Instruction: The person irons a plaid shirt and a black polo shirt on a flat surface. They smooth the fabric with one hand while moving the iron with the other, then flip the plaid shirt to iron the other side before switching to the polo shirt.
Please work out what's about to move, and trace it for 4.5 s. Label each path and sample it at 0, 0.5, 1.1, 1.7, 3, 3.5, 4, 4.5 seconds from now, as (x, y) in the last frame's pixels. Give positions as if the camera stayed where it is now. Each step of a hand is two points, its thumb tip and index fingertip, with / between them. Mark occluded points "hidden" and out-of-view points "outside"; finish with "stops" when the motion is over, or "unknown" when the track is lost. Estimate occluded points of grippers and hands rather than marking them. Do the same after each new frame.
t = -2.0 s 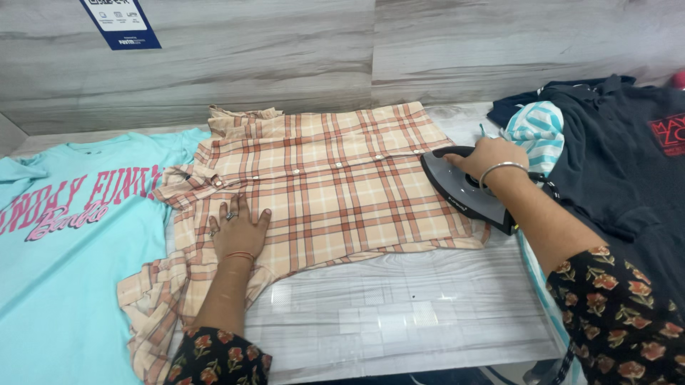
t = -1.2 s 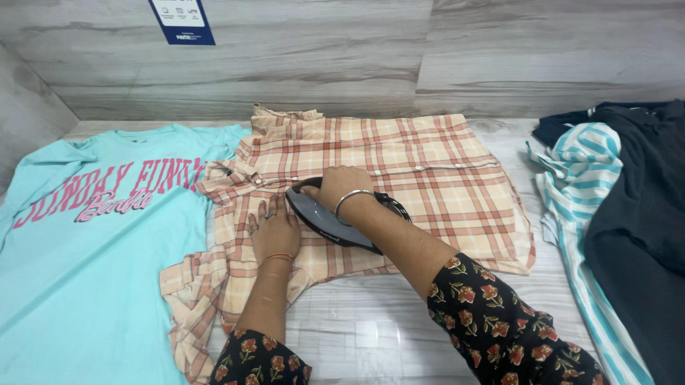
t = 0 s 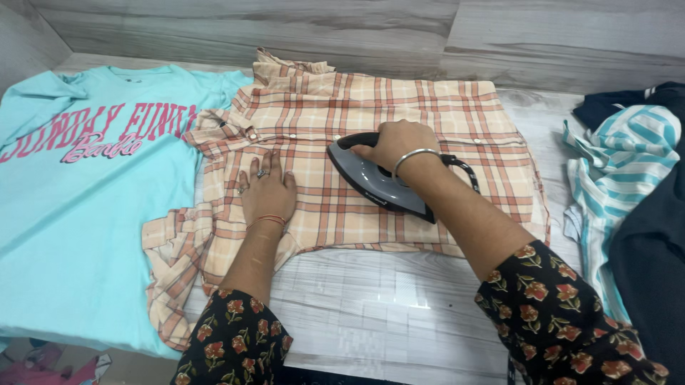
grey and black iron: (381, 178) (493, 185) (501, 181) (331, 169) (628, 158) (599, 146) (579, 154) (579, 154)
peach plaid shirt: (342, 176) (342, 176) (342, 176) (342, 176) (342, 176) (342, 176) (342, 176) (367, 184)
right hand: (353, 153)/(386, 158) (464, 161)/(501, 163) (471, 162)/(504, 151) (303, 157)/(340, 147) (556, 127)/(579, 120) (530, 143)/(553, 132) (397, 153)/(404, 130) (401, 182)/(415, 152)

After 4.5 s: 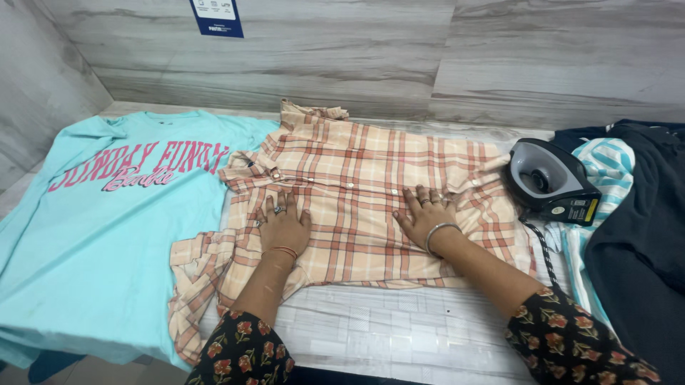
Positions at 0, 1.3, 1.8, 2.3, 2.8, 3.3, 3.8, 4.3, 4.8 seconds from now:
peach plaid shirt: (359, 209) (318, 257) (395, 290) (379, 265) (348, 233) outside outside outside (107, 246)
left hand: (305, 213)/(289, 192) (239, 277)/(227, 260) (281, 261)/(274, 259) (199, 174)/(201, 186) (89, 131)/(125, 125) outside outside outside (51, 177)/(11, 151)
right hand: (395, 212)/(406, 186) (332, 177)/(320, 159) (418, 128)/(422, 120) (469, 145)/(492, 126) (481, 80)/(476, 71) (287, 229)/(296, 260) outside outside (223, 156)/(244, 131)

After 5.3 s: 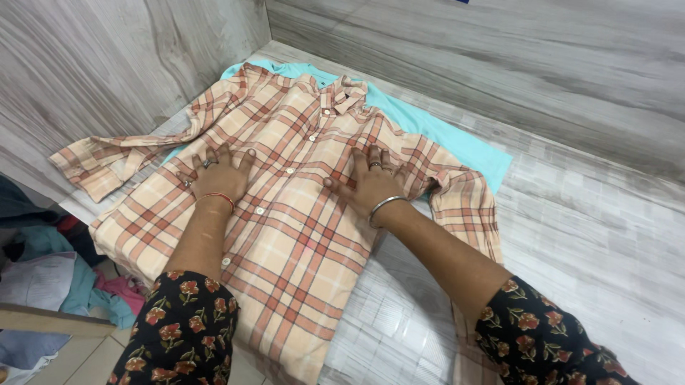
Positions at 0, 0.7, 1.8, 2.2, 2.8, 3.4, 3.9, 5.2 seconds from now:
peach plaid shirt: (273, 203) (273, 191) (304, 227) (569, 275) stops
left hand: (252, 154)/(223, 143) (253, 152)/(221, 134) (374, 228)/(356, 219) (464, 295)/(425, 254) outside outside outside (642, 276)/(621, 247)
right hand: (325, 182)/(357, 148) (322, 182)/(353, 145) (572, 184)/(580, 174) (662, 244)/(658, 234) outside outside outside (678, 354)/(666, 318)

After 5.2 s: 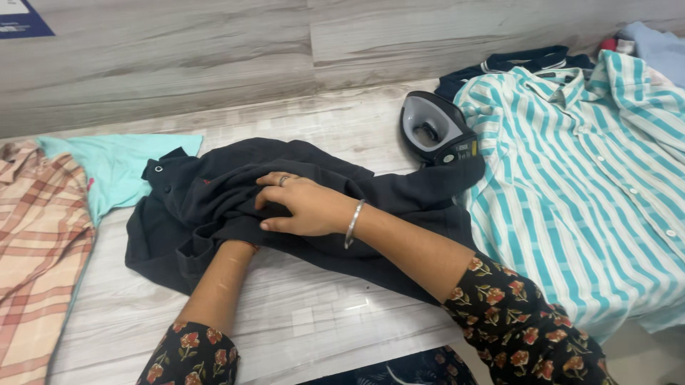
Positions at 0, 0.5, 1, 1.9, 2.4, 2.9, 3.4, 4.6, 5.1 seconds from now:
black polo shirt with red logo: (300, 198) (252, 204) (233, 203) (268, 247) (241, 249) (218, 204) (222, 211) (251, 232) (253, 231)
left hand: (271, 187)/(265, 174) (175, 210)/(164, 199) (196, 280)/(194, 275) (199, 216)/(176, 221) (64, 214)/(60, 235) (114, 176)/(51, 146) (179, 215)/(143, 197) (243, 187)/(227, 165) (241, 178)/(224, 158)
right hand: (266, 230)/(262, 210) (293, 214)/(290, 172) (286, 190)/(288, 151) (338, 182)/(332, 149) (368, 126)/(370, 131) (307, 151)/(316, 118) (330, 199)/(345, 166) (318, 155)/(335, 133) (313, 144)/(329, 124)

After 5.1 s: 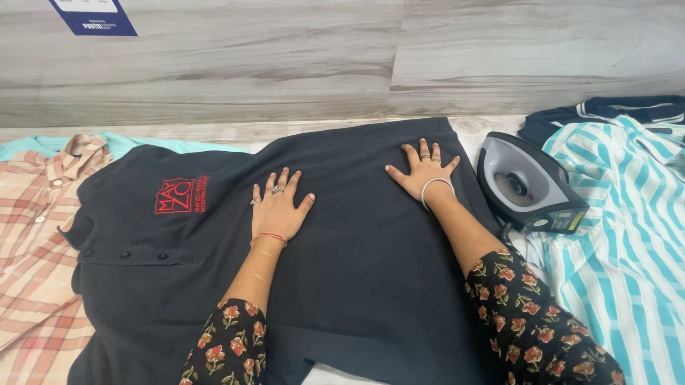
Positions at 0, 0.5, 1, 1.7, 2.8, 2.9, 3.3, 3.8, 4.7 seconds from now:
grey and black iron: (526, 184) (526, 184) (526, 184) (526, 184) (526, 184) (541, 176) (565, 172) (385, 220) (368, 183)
black polo shirt with red logo: (316, 251) (321, 244) (313, 273) (308, 287) (326, 281) stops
left hand: (312, 196)/(297, 172) (303, 269)/(284, 264) outside (356, 218)/(347, 191) (363, 223)/(349, 196) (364, 224)/(350, 196) (356, 214)/(350, 189) (312, 195)/(278, 175) unknown
right hand: (387, 168)/(405, 147) (403, 236)/(420, 225) (509, 343)/(476, 323) (356, 215)/(362, 189) (469, 175)/(478, 169) (489, 181)/(504, 175) (509, 179)/(526, 175) (389, 195)/(402, 183) (362, 150)/(368, 137)

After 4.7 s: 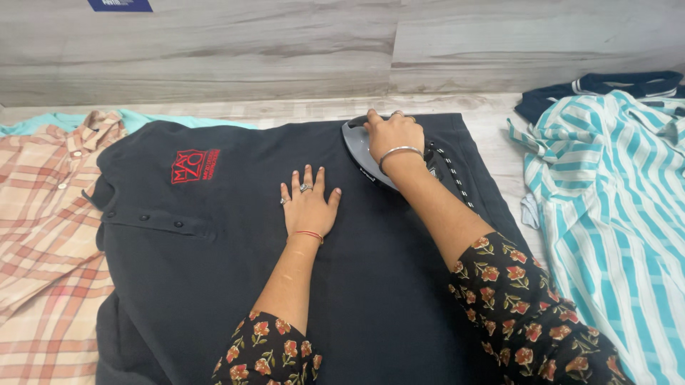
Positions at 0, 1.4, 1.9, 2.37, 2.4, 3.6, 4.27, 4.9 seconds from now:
grey and black iron: (375, 155) (470, 158) (480, 136) (504, 148) (509, 147) (429, 207) (512, 196) (298, 212)
right hand: (367, 125)/(373, 112) (464, 126)/(475, 115) (475, 102)/(488, 100) (501, 114)/(513, 109) (505, 112)/(518, 110) (430, 175)/(413, 150) (503, 172)/(507, 139) (324, 185)/(299, 157)

